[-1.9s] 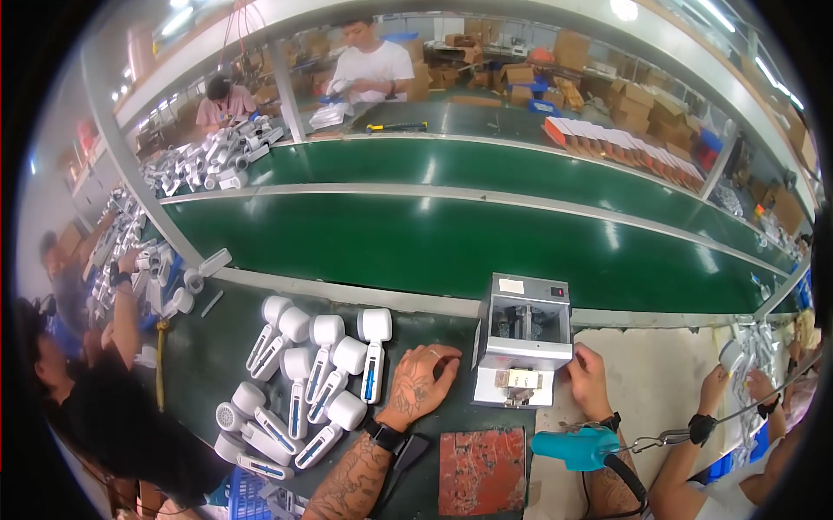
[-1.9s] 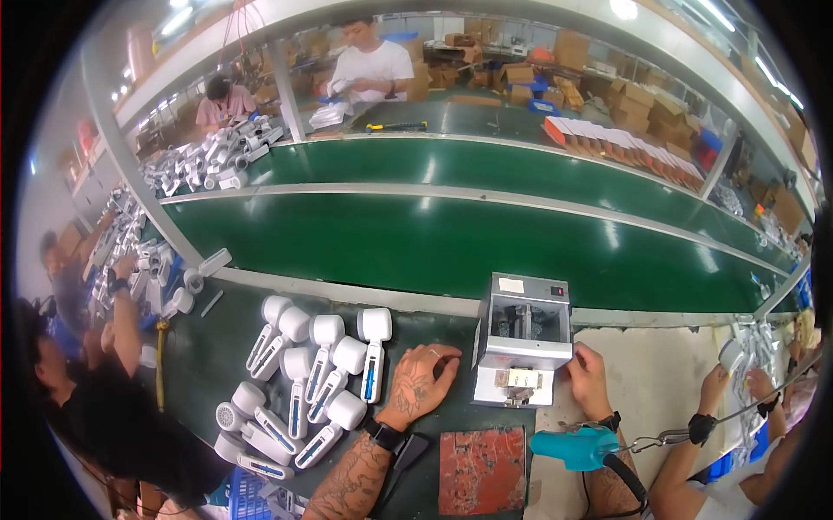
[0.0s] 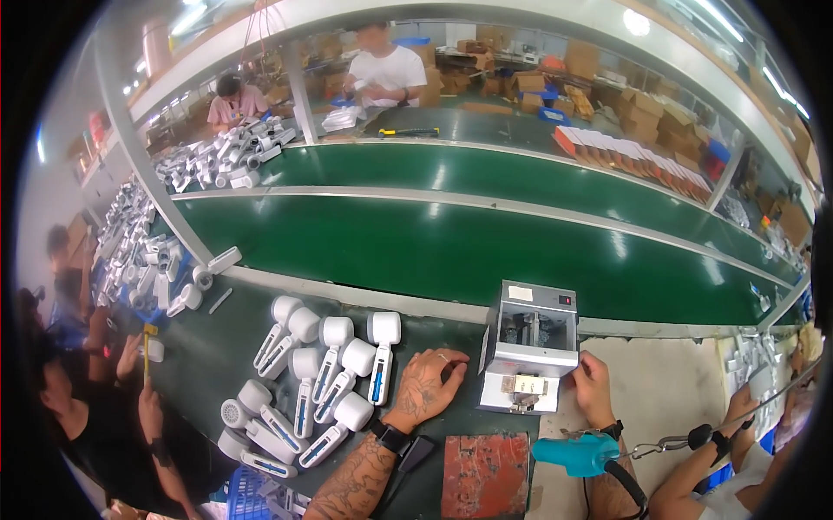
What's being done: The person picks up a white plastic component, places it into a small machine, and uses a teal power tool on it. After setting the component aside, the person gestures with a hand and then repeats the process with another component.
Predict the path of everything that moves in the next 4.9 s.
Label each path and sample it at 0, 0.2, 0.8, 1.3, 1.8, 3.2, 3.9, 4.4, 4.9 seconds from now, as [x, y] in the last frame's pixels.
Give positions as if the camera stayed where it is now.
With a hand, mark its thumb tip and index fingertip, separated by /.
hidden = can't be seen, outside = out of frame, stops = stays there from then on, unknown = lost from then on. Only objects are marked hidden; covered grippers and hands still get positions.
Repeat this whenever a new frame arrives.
left hand: [461, 368]/[464, 361] [465, 368]/[466, 362] [462, 369]/[463, 363] [463, 368]/[463, 363] [463, 368]/[465, 362] [456, 366]/[461, 363] [467, 378]/[465, 351] outside unknown

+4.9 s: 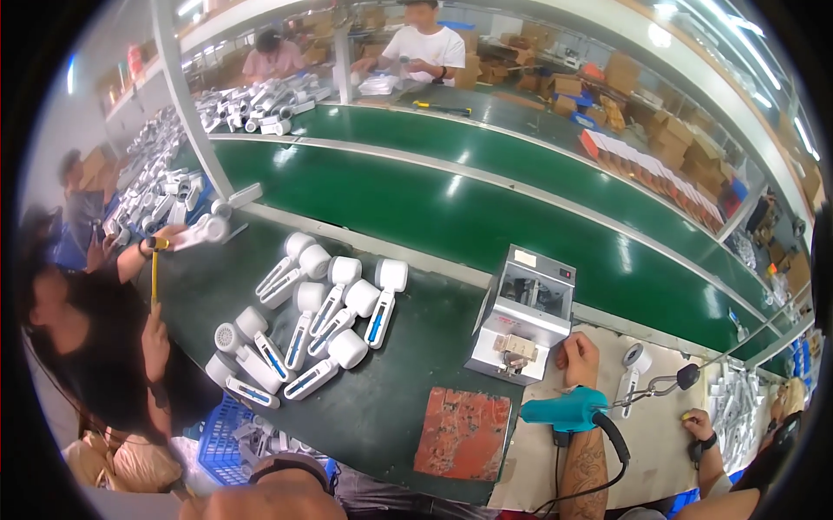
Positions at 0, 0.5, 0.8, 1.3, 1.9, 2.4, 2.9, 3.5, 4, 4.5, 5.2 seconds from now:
white fan with blue strip: [385, 302] [385, 302] [385, 302] [385, 302] [385, 302] [385, 302] [385, 302] [385, 302] [387, 296] [370, 290] [369, 288]
white fan with blue strip: [325, 368] [325, 368] [325, 368] [325, 368] [325, 362] [292, 344] [266, 332] stops
white fan with blue strip: [344, 318] [344, 318] [344, 318] [344, 318] [344, 318] [344, 318] [344, 318] [336, 303] [340, 300] [310, 295] [304, 300]
white fan with blue strip: [335, 295] [335, 295] [335, 295] [335, 295] [335, 295] [335, 295] [335, 295] [333, 283] [325, 281] [308, 278] [303, 278]
white handheld fan: [303, 322] [303, 322] [303, 322] [303, 322] [303, 322] [283, 302] [281, 299] [281, 299] [261, 292] stops
white fan with blue strip: [264, 343] [264, 343] [264, 343] [264, 343] [258, 327] [240, 304] [224, 292] stops
white handheld fan with round grille: [245, 355] [245, 355] [245, 355] [245, 355] [239, 338] [222, 308] [208, 299] stops
white handheld fan: [239, 385] [239, 385] [239, 385] [239, 385] [225, 364] [206, 327] [200, 328] stops
white handheld fan: [295, 277] [295, 277] [295, 277] [295, 277] [295, 277] [295, 277] [295, 277] [295, 277] [277, 265] stops
white handheld fan: [284, 264] [284, 264] [284, 264] [284, 264] [284, 264] [284, 264] [284, 264] [284, 264] [269, 250] stops

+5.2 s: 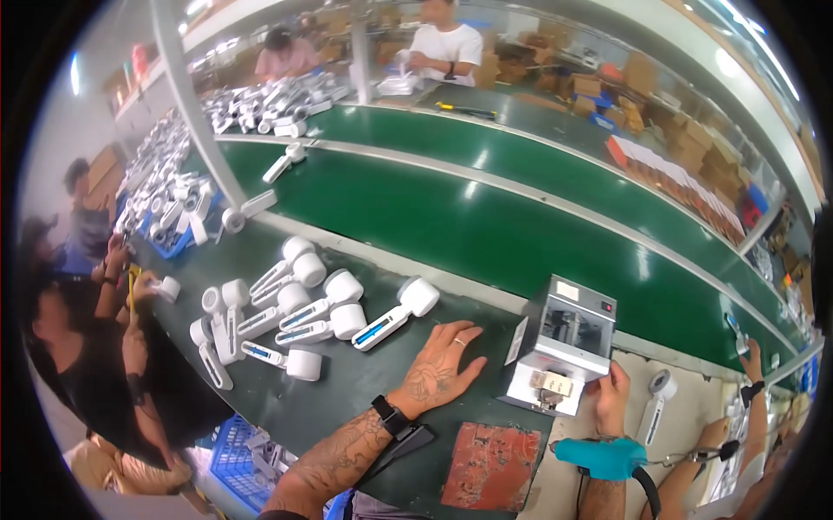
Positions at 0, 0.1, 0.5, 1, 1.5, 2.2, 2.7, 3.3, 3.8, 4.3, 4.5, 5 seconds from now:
left hand: [480, 361]/[478, 330] [479, 359]/[477, 330] [478, 360]/[476, 335] [476, 362]/[470, 346] [468, 364]/[452, 367] [476, 368]/[462, 370] stops

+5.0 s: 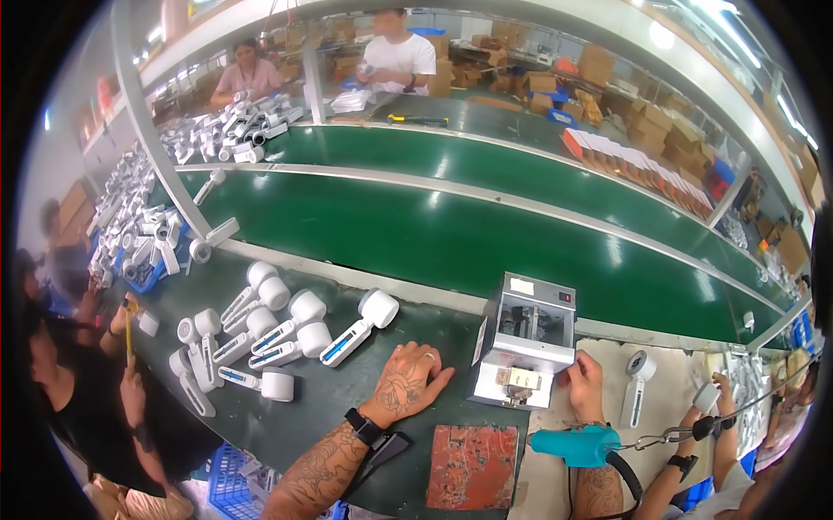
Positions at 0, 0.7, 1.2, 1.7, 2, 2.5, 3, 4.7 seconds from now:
teal electric screwdriver: [575, 445] [575, 445] [575, 445] [575, 445] [575, 445] [575, 445] [565, 409] [621, 507]
white handheld fan with round grille: [636, 386] [636, 386] [636, 386] [636, 386] [636, 386] [636, 386] [636, 386] [621, 422]
left hand: [447, 372]/[430, 375] [448, 370]/[431, 372] [450, 372]/[433, 375] [449, 368]/[438, 363] [451, 366]/[443, 360] [449, 368]/[443, 360] [448, 366]/[443, 359] [608, 429]/[611, 413]
right hand: [568, 358]/[563, 367] [570, 355]/[563, 365] [569, 359]/[563, 367] [571, 356]/[565, 368] [610, 346]/[597, 356] outside [551, 432]/[615, 396] [604, 509]/[606, 477]

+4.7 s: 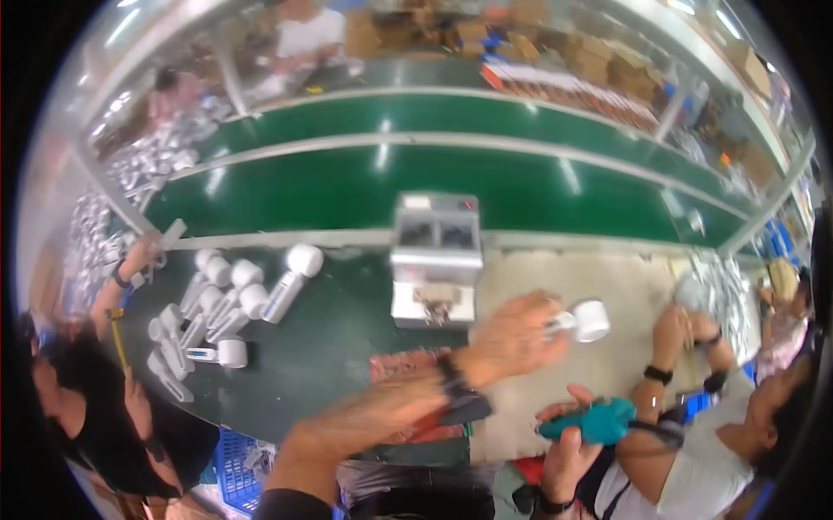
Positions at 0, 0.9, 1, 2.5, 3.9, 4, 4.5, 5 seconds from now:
teal electric screwdriver: [592, 422] [456, 252] [456, 251] [446, 276] [459, 350] [457, 348] [575, 305] [537, 320]
white handheld fan with round grille: [568, 322] [453, 372] [452, 371] [455, 372] [448, 374] [453, 378] [285, 314] [177, 279]
left hand: [559, 335]/[557, 316] [448, 391]/[448, 358] [449, 391]/[449, 357] [446, 388]/[444, 358] [448, 385]/[452, 351] [450, 391]/[457, 359] [290, 341]/[272, 318] [182, 276]/[173, 259]
right hand: [567, 425]/[570, 389] [443, 258]/[449, 255] [439, 259]/[445, 256] [462, 286]/[464, 266] [480, 371]/[484, 362] [486, 369]/[487, 353] [610, 276]/[597, 257] [535, 309]/[542, 288]

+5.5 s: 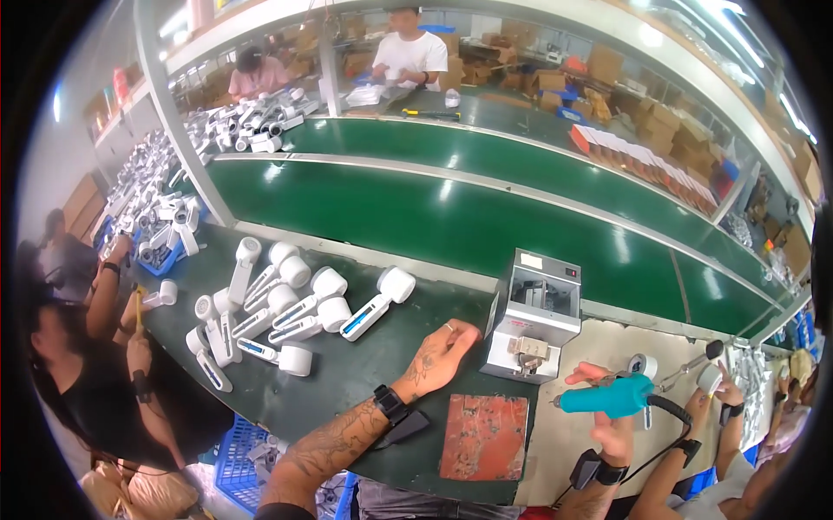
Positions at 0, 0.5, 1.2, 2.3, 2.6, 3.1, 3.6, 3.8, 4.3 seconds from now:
teal electric screwdriver: [608, 396] [587, 386] stops
left hand: [471, 334]/[474, 335] [473, 334]/[470, 335] [480, 352]/[485, 339] [386, 220]/[416, 190] [340, 218]/[383, 187] [380, 237]/[378, 181] [385, 246]/[369, 174] [385, 250]/[363, 170] [392, 261]/[356, 164]
right hand: [593, 408]/[584, 369] [601, 331]/[585, 337] [573, 350]/[566, 354] [575, 348]/[568, 354] stops

